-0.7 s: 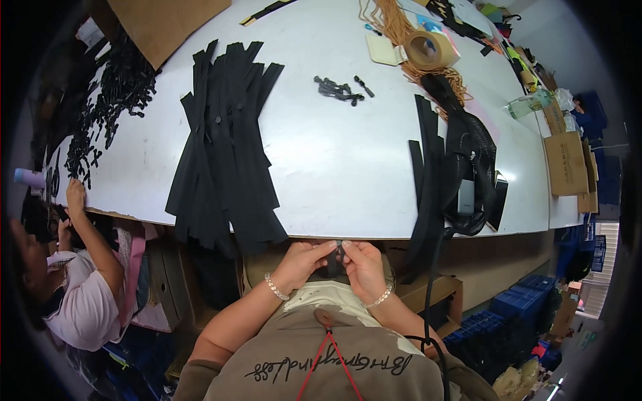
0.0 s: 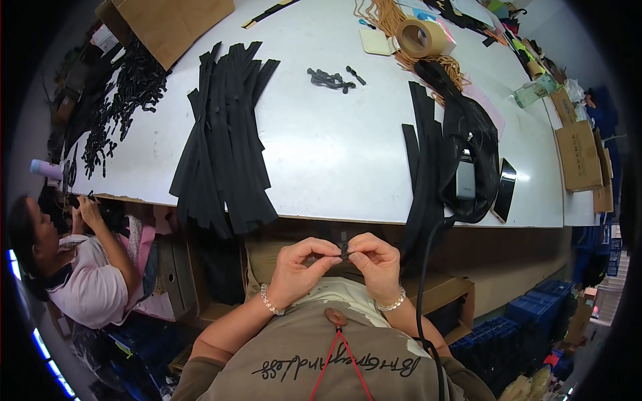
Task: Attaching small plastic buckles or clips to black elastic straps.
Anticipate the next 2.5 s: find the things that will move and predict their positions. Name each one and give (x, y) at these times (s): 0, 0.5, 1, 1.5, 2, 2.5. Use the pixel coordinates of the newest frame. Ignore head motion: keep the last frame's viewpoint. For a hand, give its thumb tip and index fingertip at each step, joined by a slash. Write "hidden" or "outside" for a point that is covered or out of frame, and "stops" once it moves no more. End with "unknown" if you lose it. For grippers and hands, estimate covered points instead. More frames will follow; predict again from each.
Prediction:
black strap with plastic clip: (343, 248) (349, 259) (332, 240) (332, 242) (333, 244) (335, 274)
left hand: (337, 261)/(335, 255) (345, 265)/(342, 259) (331, 239)/(329, 235) (328, 229)/(331, 229) (329, 238)/(328, 240) (334, 251)/(332, 254)
right hand: (352, 256)/(352, 252) (359, 252)/(358, 249) (344, 235)/(342, 232) (341, 227)/(342, 233) (341, 241)/(342, 243) (339, 261)/(328, 238)

